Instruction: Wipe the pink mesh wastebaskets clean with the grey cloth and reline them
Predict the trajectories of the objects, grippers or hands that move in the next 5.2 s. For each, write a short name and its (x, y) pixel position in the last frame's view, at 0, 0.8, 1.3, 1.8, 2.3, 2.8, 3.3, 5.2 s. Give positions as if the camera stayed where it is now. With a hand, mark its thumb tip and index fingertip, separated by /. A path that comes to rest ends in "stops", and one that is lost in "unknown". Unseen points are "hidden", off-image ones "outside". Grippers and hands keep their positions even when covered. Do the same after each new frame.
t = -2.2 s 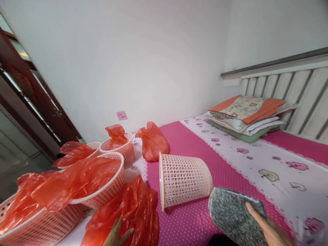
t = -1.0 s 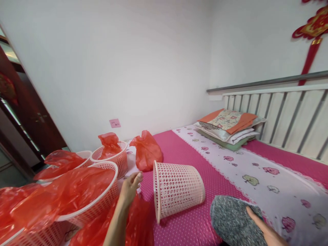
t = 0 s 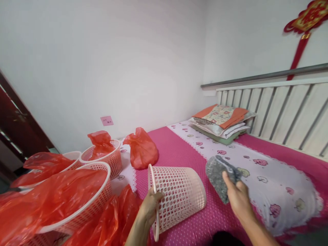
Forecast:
grey cloth: (222, 176) (194, 171) (171, 172) (169, 193) (200, 180) (188, 170) (166, 176) (169, 189)
left hand: (166, 196)/(166, 190) (175, 208)/(175, 194) (174, 206)/(174, 192) unknown
right hand: (221, 173)/(220, 180) (192, 172)/(189, 171) (164, 177)/(162, 167) (175, 210)/(161, 189) (199, 188)/(196, 174) (179, 171)/(179, 166) (160, 186)/(155, 171) (169, 207)/(159, 187)

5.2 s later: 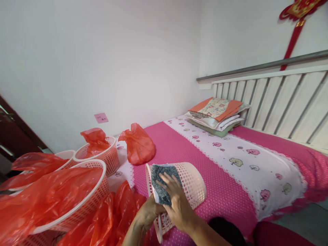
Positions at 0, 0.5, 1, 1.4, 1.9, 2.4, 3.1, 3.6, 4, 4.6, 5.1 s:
pink mesh wastebasket: (176, 191) (176, 195) (177, 191) (178, 189) (179, 188) (180, 193) (179, 194) (178, 195) (178, 196) (170, 193) (170, 190)
grey cloth: (165, 182) (184, 194) (198, 167) (181, 166) (169, 182) (180, 194) (195, 166) (173, 166) (165, 179) (184, 189) (189, 168)
right hand: (165, 200)/(155, 181) (188, 209)/(179, 191) (194, 170)/(193, 161) (173, 171)/(173, 161) (167, 200)/(160, 179) (183, 210)/(173, 189) (192, 167)/(191, 163) (165, 169)/(163, 162) (163, 192)/(155, 175) (189, 202)/(178, 185) (187, 172)/(184, 162)

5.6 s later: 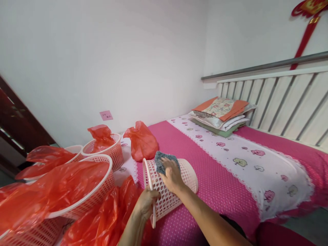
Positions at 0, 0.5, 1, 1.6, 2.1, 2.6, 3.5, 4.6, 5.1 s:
pink mesh wastebasket: (170, 186) (171, 187) (172, 191) (179, 186) (177, 185) (178, 184) (178, 186) stops
grey cloth: (166, 164) (163, 184) (177, 199) (196, 163) (182, 164) (165, 168) (200, 167) (171, 165) (164, 173)
left hand: (162, 199)/(164, 185) (161, 195)/(162, 182) (165, 183)/(166, 182) (173, 196)/(173, 187) (173, 201)/(176, 189) (175, 198)/(174, 181) (174, 198)/(175, 189) (171, 195)/(171, 185) (172, 195)/(171, 181)
right hand: (159, 172)/(158, 160) (165, 199)/(154, 181) (184, 215)/(170, 196) (193, 166)/(190, 158) (175, 169)/(175, 159) (159, 181)/(155, 165) (197, 170)/(197, 159) (163, 170)/(162, 159) (159, 186)/(154, 168)

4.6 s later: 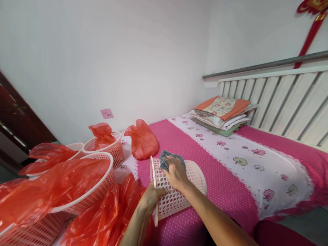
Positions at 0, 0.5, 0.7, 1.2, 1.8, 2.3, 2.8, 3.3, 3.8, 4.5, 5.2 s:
grey cloth: (172, 163) (165, 170) (170, 181) (203, 169) (201, 169) (184, 162) (163, 165) (179, 180) (204, 170) (193, 165) (164, 163)
right hand: (163, 168)/(162, 157) (159, 183)/(154, 166) (169, 197)/(159, 178) (201, 174)/(201, 164) (200, 175)/(197, 165) (175, 165)/(176, 157) (154, 173)/(152, 161) (179, 197)/(171, 178) (203, 174)/(201, 165) (190, 168)/(190, 158) (157, 171)/(155, 159)

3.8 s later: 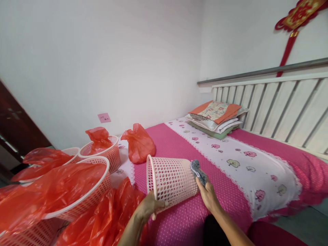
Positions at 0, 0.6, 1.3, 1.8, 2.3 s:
grey cloth: (198, 172) (188, 167) (160, 166) (162, 183) (176, 201)
left hand: (171, 201)/(172, 190) (165, 194)/(164, 190) (164, 192)/(164, 183) (162, 193)/(162, 184) (161, 185)/(162, 184)
right hand: (197, 176)/(196, 167) (185, 170)/(185, 161) (153, 174)/(152, 162) (162, 199)/(154, 180) (178, 218)/(167, 198)

